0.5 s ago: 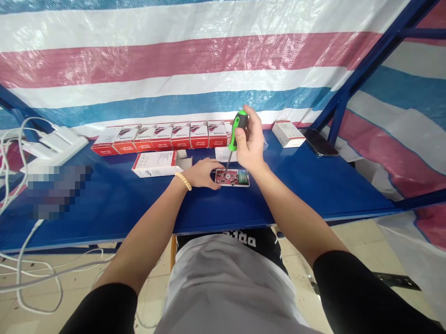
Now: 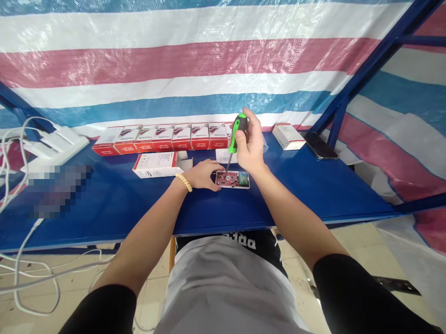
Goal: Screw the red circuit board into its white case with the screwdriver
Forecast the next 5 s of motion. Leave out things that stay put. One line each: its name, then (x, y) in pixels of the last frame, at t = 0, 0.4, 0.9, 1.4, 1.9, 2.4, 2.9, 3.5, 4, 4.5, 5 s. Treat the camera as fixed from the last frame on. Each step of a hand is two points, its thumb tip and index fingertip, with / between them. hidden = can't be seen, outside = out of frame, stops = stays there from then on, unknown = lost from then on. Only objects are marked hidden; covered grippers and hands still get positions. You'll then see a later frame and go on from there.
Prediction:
green and black screwdriver: (234, 140) (228, 145) (227, 146) (232, 140) (236, 135) (237, 138) (239, 138) (238, 138) (235, 138) stops
left hand: (220, 189)/(225, 173) (220, 189)/(223, 173) (224, 191)/(224, 174) (229, 184)/(227, 166) (227, 183)/(227, 168) (223, 184)/(222, 162) (210, 168)/(220, 168) (210, 167)/(215, 169) (202, 161)/(208, 162) (228, 181)/(226, 168) (229, 181)/(228, 172)
right hand: (236, 134)/(240, 106) (225, 137)/(227, 116) (231, 131)/(223, 119) (227, 127)/(230, 112) (228, 124)/(235, 111) (237, 124)/(237, 114) (237, 123)/(240, 111) (240, 123)/(239, 110) (243, 123)/(233, 110) (240, 124)/(232, 111) (243, 122)/(235, 109)

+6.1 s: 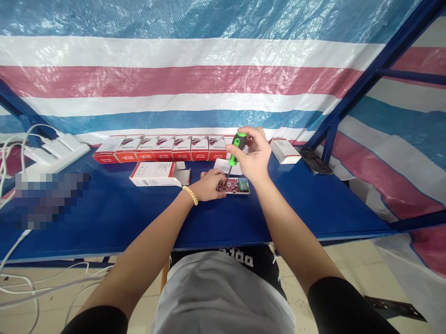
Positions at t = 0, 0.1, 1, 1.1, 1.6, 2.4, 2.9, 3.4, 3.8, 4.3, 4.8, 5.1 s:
green and black screwdriver: (235, 155) (231, 156) (233, 154) (236, 156) (236, 155) (233, 152) (226, 146) (241, 140) (250, 137) (251, 128) (264, 149) (282, 172)
left hand: (225, 195)/(223, 186) (226, 195)/(223, 186) (226, 195)/(223, 186) (226, 195)/(223, 186) (226, 196)/(223, 186) (226, 185)/(224, 186) (227, 183)/(223, 185) (225, 185)/(221, 186) (224, 183)/(221, 186) (217, 176)/(215, 179) (202, 169)/(200, 175) (196, 172)/(196, 175)
right hand: (228, 147)/(235, 131) (229, 147)/(230, 132) (231, 148)/(231, 128) (227, 148)/(235, 129) (228, 147)/(236, 129) (231, 148)/(234, 126) (220, 152)/(219, 129) unknown

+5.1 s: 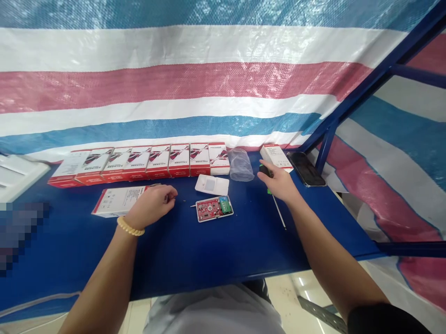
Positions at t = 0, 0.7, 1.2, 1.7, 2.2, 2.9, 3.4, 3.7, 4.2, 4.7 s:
green and black screwdriver: (270, 190) (267, 191) (267, 207) stops
red circuit board: (208, 210) (208, 210) (207, 209) (213, 212) (219, 203) (208, 198) (206, 201) (204, 199) (205, 200) (207, 203)
white plastic case base: (215, 209) (215, 209) (212, 209) (218, 213) (221, 205) (207, 203) (206, 206) (206, 204) (207, 203) (210, 204)
green and blue battery: (226, 205) (226, 205) (223, 206) (230, 217) (231, 213) (206, 215) (206, 219) (215, 209) (216, 210) (221, 209)
left hand: (173, 198)/(175, 200) (178, 198)/(182, 197) (204, 215)/(200, 198) (209, 222)/(217, 199) (216, 217)/(214, 188) (202, 199)/(204, 186) (202, 201)/(201, 192) (203, 202)/(195, 191) (205, 203)/(198, 194) (203, 212)/(202, 188)
right hand: (258, 173)/(257, 160) (254, 182)/(258, 174) (216, 219)/(219, 204) (219, 226)/(220, 203) (217, 217)/(225, 197) (210, 204)/(206, 194) (211, 204)/(208, 184) (205, 214)/(207, 203) (207, 218)/(207, 199) (214, 214)/(207, 194)

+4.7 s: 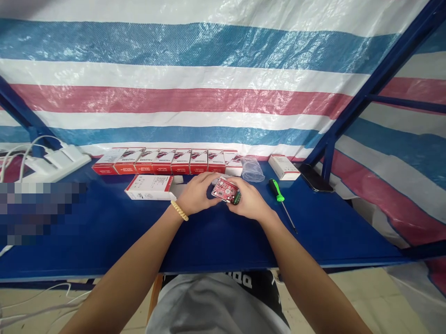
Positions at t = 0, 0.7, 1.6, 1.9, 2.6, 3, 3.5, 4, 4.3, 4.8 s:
red circuit board: (224, 190) (225, 192) (227, 188) (225, 189) (220, 206) stops
white plastic case base: (226, 192) (228, 193) (229, 189) (227, 190) (224, 206) stops
green and blue battery: (236, 198) (239, 196) (241, 195) (239, 197) (234, 207) stops
left hand: (221, 198)/(222, 175) (208, 180)/(210, 182) (196, 167)/(196, 165) (210, 179)/(214, 171) (218, 217)/(225, 192) (221, 220)/(224, 192) (223, 218)/(218, 204) (221, 217)/(222, 204) (223, 218)/(223, 205) (220, 219)/(218, 206)
right hand: (230, 202)/(225, 181) (235, 201)/(224, 180) (236, 197)/(228, 174) (235, 199)/(226, 176) (229, 216)/(215, 201) (243, 187)/(243, 182) (242, 185)/(239, 182) (235, 190)/(231, 186) (236, 190)/(233, 190) (235, 218)/(230, 204)

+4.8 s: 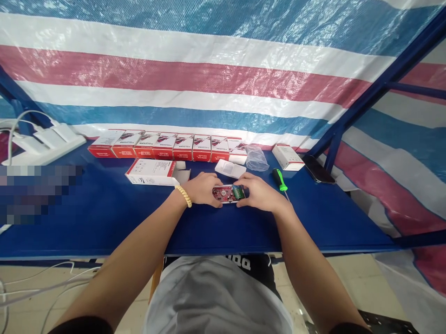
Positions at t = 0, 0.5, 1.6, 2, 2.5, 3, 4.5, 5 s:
red circuit board: (224, 194) (224, 192) (239, 184) (237, 183) (235, 176) (238, 176) (237, 155) (231, 163)
white plastic case base: (229, 196) (228, 194) (234, 192) (237, 190) (229, 186) stops
green and blue battery: (239, 192) (239, 189) (252, 174) (260, 172) (261, 173) (260, 175) (257, 157) (244, 168)
left hand: (223, 206)/(221, 193) (223, 205)/(221, 192) (235, 186)/(235, 180) (229, 199)/(233, 172) (226, 175)/(224, 171) (226, 176)/(229, 175) (229, 145)/(223, 149) (229, 154)/(225, 156)
right hand: (237, 205)/(233, 191) (234, 196)/(232, 183) (235, 176)/(248, 170) (244, 178)/(253, 169) (242, 175)/(254, 171) (239, 178)/(255, 172) (242, 158)/(250, 158) (236, 174)/(239, 166)

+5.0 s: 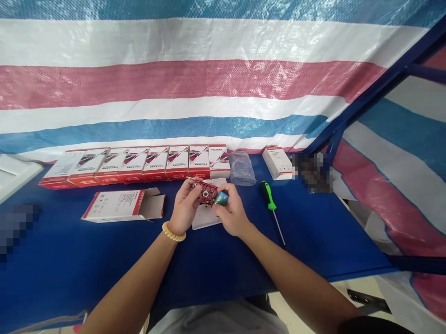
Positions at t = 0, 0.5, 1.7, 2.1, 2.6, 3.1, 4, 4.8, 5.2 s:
red circuit board: (206, 194) (206, 193) (206, 197) (207, 198) (216, 198) (216, 198) (221, 198) (205, 186) (207, 195)
green and blue battery: (222, 199) (219, 202) (226, 204) (226, 204) (237, 196) (237, 192) (242, 195) (237, 187) (231, 194)
left hand: (202, 185)/(201, 183) (203, 185)/(203, 187) (189, 186)/(189, 184) (190, 188)/(191, 189) (196, 187)/(199, 191) (188, 183)/(192, 185) (200, 198)/(207, 178) (212, 194)/(202, 179) (212, 202)/(208, 184)
right hand: (214, 203)/(219, 192) (214, 210)/(217, 193) (221, 209)/(218, 195) (222, 209)/(218, 196) (228, 205)/(225, 193) (219, 196)/(230, 192) (224, 193)/(230, 191) (231, 197)/(238, 174) (222, 210)/(226, 182)

